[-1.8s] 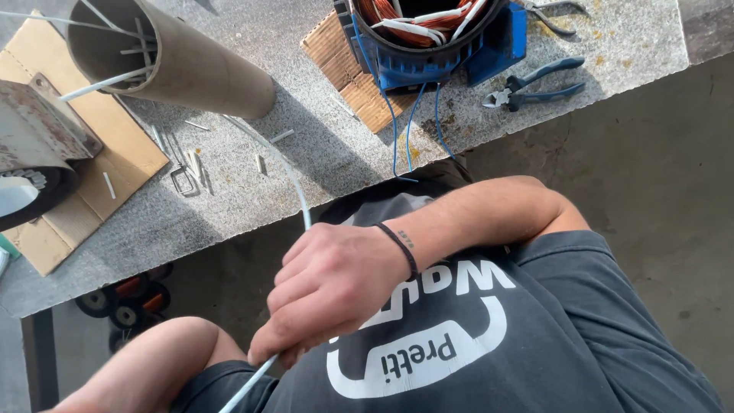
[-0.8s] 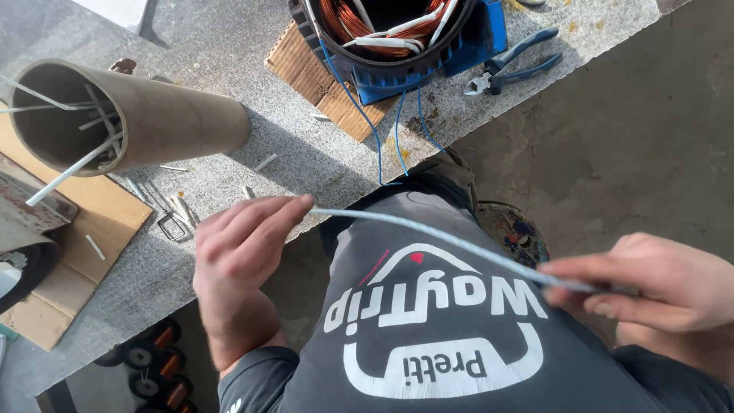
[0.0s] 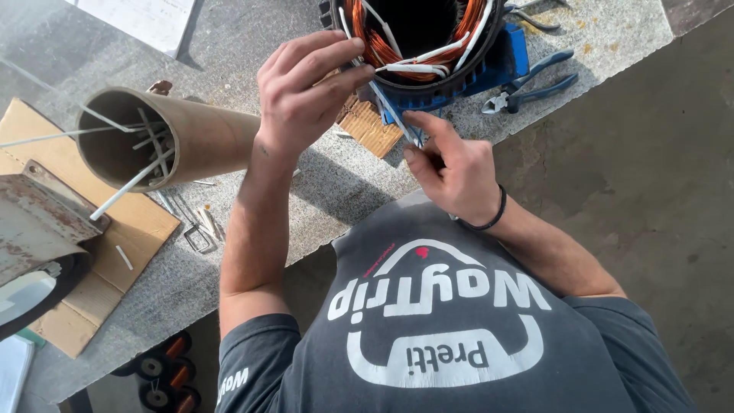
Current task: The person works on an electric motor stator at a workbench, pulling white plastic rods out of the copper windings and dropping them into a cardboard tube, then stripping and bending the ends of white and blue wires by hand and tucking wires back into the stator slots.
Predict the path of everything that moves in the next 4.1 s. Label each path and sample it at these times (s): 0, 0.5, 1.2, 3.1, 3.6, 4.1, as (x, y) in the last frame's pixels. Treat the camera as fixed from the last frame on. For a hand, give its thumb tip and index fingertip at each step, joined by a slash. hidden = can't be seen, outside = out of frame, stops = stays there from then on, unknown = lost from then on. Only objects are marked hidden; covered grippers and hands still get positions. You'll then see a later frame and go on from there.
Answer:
long white insulating sleeve: (396, 118) (404, 102) (400, 72) (457, 101) (460, 110) (463, 126)
long blue lead wire: (384, 103) (392, 91) (387, 56) (458, 101) (444, 118) (444, 118)
left hand: (361, 80)/(368, 70) (363, 63)/(363, 35) (354, 62)/(361, 52) unknown
right hand: (407, 150)/(410, 114) (401, 115)/(413, 93) (419, 88)/(422, 75) (452, 125)/(457, 130) (460, 132)/(463, 133) (501, 152)/(508, 152)

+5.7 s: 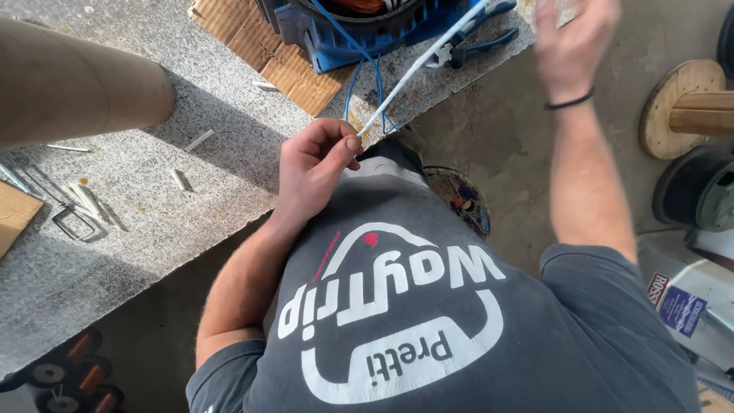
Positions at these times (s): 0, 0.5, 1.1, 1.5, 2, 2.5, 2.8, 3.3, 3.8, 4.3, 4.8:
long white insulating sleeve: (427, 57) (451, 61) (448, 109) (447, 114) (426, 117) (427, 125) (426, 123) (527, 100) hidden hidden hidden
short white insulating sleeve: hidden hidden hidden hidden hidden hidden hidden hidden (350, 200) (338, 175) (377, 188)
blue-handled cutting pliers: (473, 41) (456, 85) (409, 159) (402, 162) (398, 166) (411, 176) (414, 176) (589, 109) (553, 69) (520, 32) (520, 32)
left hand: (351, 140)/(353, 142) (361, 139)/(362, 138) (384, 150)/(380, 145) (385, 154)/(381, 150) (370, 147)/(387, 140) (388, 158)/(394, 185) (390, 160)/(398, 183) (398, 190)/(390, 190) (358, 206)/(352, 206) (339, 180)/(357, 170) (381, 196)/(384, 193)

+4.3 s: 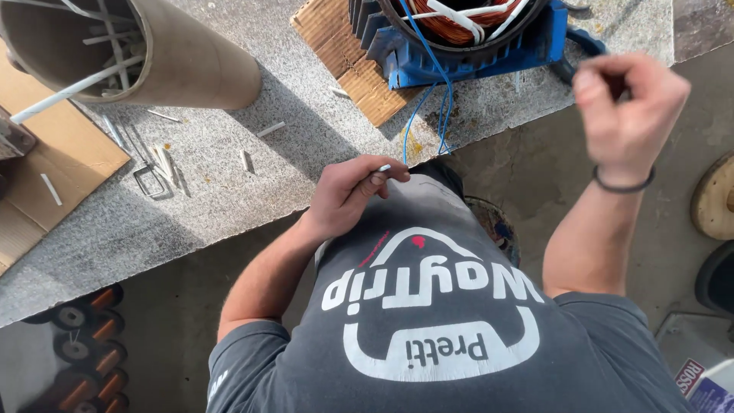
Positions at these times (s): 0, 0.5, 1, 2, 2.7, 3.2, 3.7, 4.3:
short white insulating sleeve: (384, 169) (416, 186) (443, 161) (454, 179) (443, 162) (430, 160) (429, 171) hidden
long blue lead wire: (436, 63) (436, 63) (436, 63) (423, 95) (408, 95) (408, 90) (415, 90) (440, 93)
left hand: (384, 173)/(401, 168) (419, 195)/(421, 194) (416, 179)/(426, 187) (407, 149)/(415, 146) (409, 160)/(412, 160) (408, 161)/(409, 159) (416, 168)/(419, 163) (428, 176)/(428, 167)
right hand: (584, 84)/(583, 72) (424, 187)/(427, 173) (442, 179)/(453, 146) (444, 181)/(435, 174) (437, 175)/(438, 155) (435, 165)/(433, 156) (433, 173)/(432, 167) (433, 184)/(427, 186)

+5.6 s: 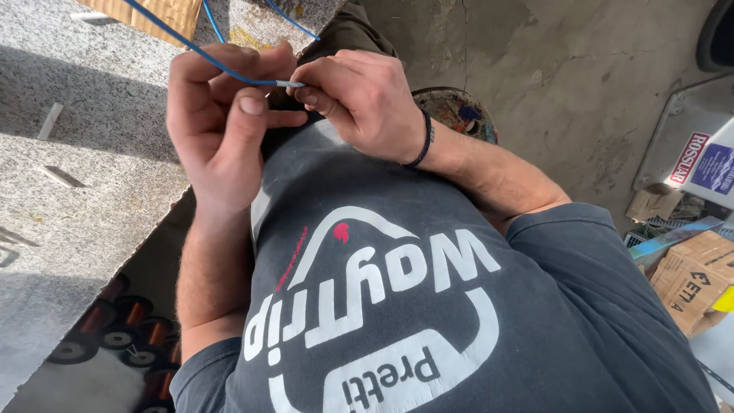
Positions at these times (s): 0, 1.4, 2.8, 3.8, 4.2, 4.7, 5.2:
short white insulating sleeve: (294, 85) (297, 63) (285, 39) (293, 32) (297, 28) (290, 37) (282, 47)
long blue lead wire: (218, 64) (247, 30) outside outside outside outside (74, 13)
left hand: (252, 86)/(241, 59) (264, 64)/(257, 39) (42, 141)/(61, 112) (222, 59)/(229, 8) (230, 62)/(208, 33) (227, 65)/(206, 45) (209, 92)/(199, 56)
right hand: (299, 97)/(304, 79) (286, 78)/(305, 80) (282, 53)/(297, 64) (284, 48)/(295, 42) (286, 30)/(304, 27) (289, 42)/(313, 36) (274, 49)/(286, 36)

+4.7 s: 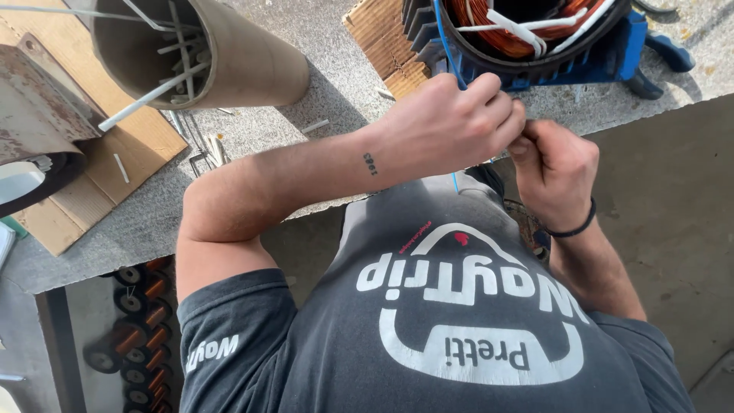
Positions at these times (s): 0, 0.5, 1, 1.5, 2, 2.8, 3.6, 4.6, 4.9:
short white insulating sleeve: (510, 132) (507, 133) (505, 135) (528, 155) (471, 186) (419, 77) outside outside outside
long blue lead wire: (453, 67) (437, 84) (435, 61) (480, 129) (425, 122) (472, 181) outside outside hidden
left hand: (487, 126)/(489, 114) (474, 133)/(487, 116) (475, 118)/(498, 111) (487, 112)/(503, 108) (487, 213)/(502, 202) (420, 98)/(437, 100) outside outside outside
right hand: (509, 133)/(520, 137) (501, 133)/(510, 130) (503, 137)/(514, 128) (534, 177)/(541, 164) (491, 217)/(482, 199) (498, 230)/(495, 227) outside outside outside

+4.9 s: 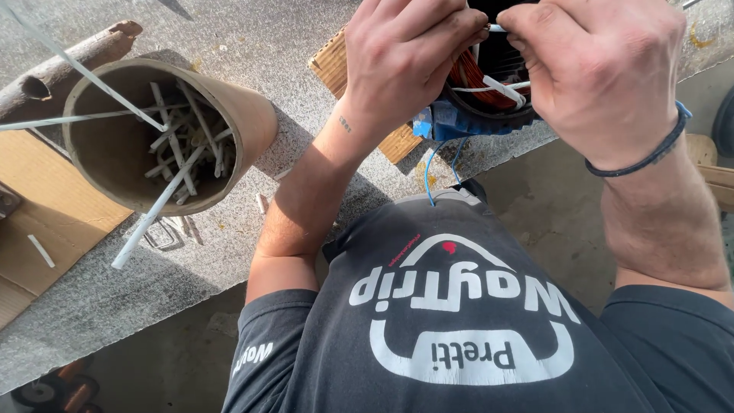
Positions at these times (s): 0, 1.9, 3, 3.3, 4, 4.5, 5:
short white insulating sleeve: (498, 28) hidden (499, 33) (486, 30) (531, 94) (565, 155) (551, 144)
long blue lead wire: hidden (576, 135) (640, 83) (627, 105) (604, 141) (585, 176) (607, 193)
left hand: (465, 36)/(478, 12) (454, 30)/(476, 9) (463, 42)/(479, 22) (450, 39)/(469, 21) (460, 48)/(494, 28) (557, 140)/(549, 125) (527, 126)/(528, 110)
right hand: (546, 47)/(528, 38) (530, 40)/(520, 27) (510, 37)/(519, 37) (503, 47)/(508, 41) (602, 153)/(609, 133) (603, 188)/(610, 176) (630, 216)/(641, 199)

